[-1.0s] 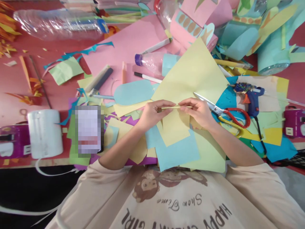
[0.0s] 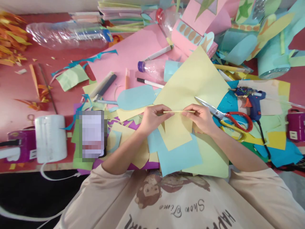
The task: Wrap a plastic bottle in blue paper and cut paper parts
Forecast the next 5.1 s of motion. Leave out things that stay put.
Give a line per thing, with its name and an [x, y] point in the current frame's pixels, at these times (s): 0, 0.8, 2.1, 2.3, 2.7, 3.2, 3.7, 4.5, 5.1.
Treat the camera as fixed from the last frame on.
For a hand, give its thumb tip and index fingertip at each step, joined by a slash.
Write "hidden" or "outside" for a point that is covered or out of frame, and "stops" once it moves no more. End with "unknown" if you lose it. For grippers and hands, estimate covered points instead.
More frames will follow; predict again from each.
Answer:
small yellow paper piece: [178, 120] [178, 120] [177, 122] [178, 123] [179, 124] [179, 123] [179, 121] [178, 126] [177, 121]
left hand: [175, 113]/[171, 115] [176, 115]/[177, 112] [175, 112]/[176, 113] [175, 112]/[177, 111] [174, 111]/[176, 109] [173, 110]/[178, 108] [172, 112]/[177, 110] [177, 113]/[178, 114] [175, 114]/[176, 112]
right hand: [182, 113]/[182, 116] [180, 114]/[181, 117] [182, 113]/[179, 113] [182, 111]/[179, 111] [183, 112]/[181, 109] [184, 112]/[181, 108] [183, 112]/[180, 111] [181, 115]/[179, 115] [180, 115]/[179, 112]

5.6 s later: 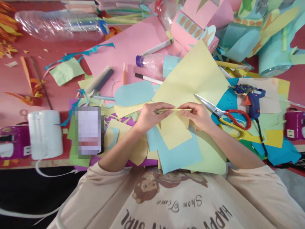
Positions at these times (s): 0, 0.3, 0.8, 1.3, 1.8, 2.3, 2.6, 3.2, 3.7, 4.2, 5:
left hand: [173, 111]/[174, 109] [174, 111]/[174, 104] [172, 110]/[175, 108] [173, 112]/[174, 107] [173, 112]/[175, 109] [172, 111]/[174, 109] [172, 113]/[171, 113] [171, 114]/[172, 114] [174, 111]/[177, 112] [173, 114]/[176, 114] [173, 113]/[175, 108]

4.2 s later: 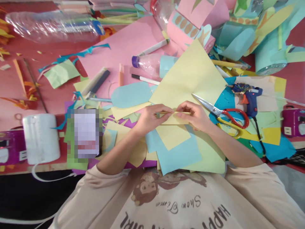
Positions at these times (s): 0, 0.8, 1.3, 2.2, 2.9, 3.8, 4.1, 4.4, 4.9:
small yellow paper piece: [174, 118] [174, 116] [182, 115] [179, 113] [181, 113] [179, 114] [180, 113] [179, 114] [177, 117]
left hand: [171, 114]/[174, 114] [171, 113]/[173, 109] [177, 124]/[176, 122] [179, 131]/[166, 96] [178, 127]/[175, 102] [179, 129]/[172, 99] [178, 127]/[176, 99] [176, 126]/[177, 101] [172, 112]/[173, 116]
right hand: [175, 115]/[178, 114] [177, 112]/[177, 113] [179, 110]/[179, 112] [176, 112]/[181, 123] [172, 118]/[181, 123] [175, 115]/[184, 122] [175, 114]/[186, 122] [174, 118]/[182, 122] [172, 120]/[177, 125]

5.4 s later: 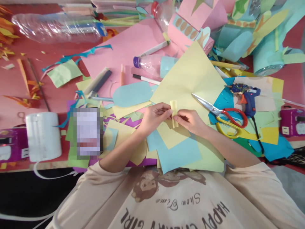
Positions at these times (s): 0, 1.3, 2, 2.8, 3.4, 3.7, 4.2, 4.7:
blue hot glue gun: [248, 95] [250, 95] [253, 99] [202, 102] [202, 103] [204, 102] [203, 103] [201, 104]
right hand: [173, 117]/[182, 123] [243, 107]/[251, 103] [242, 112]/[244, 107] [196, 109]/[199, 113] [195, 110]/[200, 113] [194, 109]/[200, 113] [193, 110]/[199, 114] [192, 111]/[198, 114]

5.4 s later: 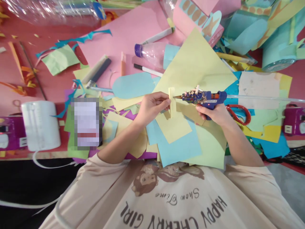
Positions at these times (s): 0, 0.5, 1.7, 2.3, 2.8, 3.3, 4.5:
small yellow paper piece: [172, 102] [171, 100] [167, 97] [165, 96] [164, 94] [162, 92] [159, 90]
blue hot glue gun: [206, 99] [205, 100] [202, 102] [202, 102] [201, 103] [201, 103] [236, 88]
left hand: [172, 101]/[170, 103] [170, 98]/[169, 99] [168, 94]/[165, 96] [167, 92]/[163, 94] [165, 90]/[162, 92] [162, 89]/[160, 91] [159, 86]/[157, 90]
right hand: [194, 107]/[200, 111] [193, 108]/[200, 112] [192, 110]/[200, 114] [192, 111]/[200, 115] [192, 111]/[199, 114] [193, 112]/[200, 114] [236, 96]/[241, 92]

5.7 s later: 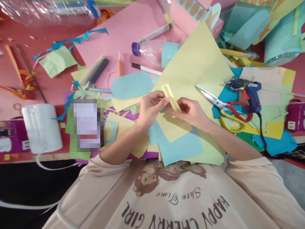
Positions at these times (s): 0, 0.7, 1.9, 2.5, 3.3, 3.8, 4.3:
small yellow paper piece: [171, 99] [176, 100] [177, 106] [178, 103] stops
left hand: [171, 99]/[168, 100] [174, 101]/[171, 102] [178, 108]/[172, 92] [177, 105]/[176, 102] [177, 106]/[176, 103] [178, 107]/[180, 100] [177, 106]/[180, 99]
right hand: [169, 113]/[176, 112] [181, 104]/[182, 103] [180, 107]/[182, 108] [182, 105]/[183, 106] [182, 104]/[182, 104] [181, 105]/[180, 106] [181, 104]/[184, 92]

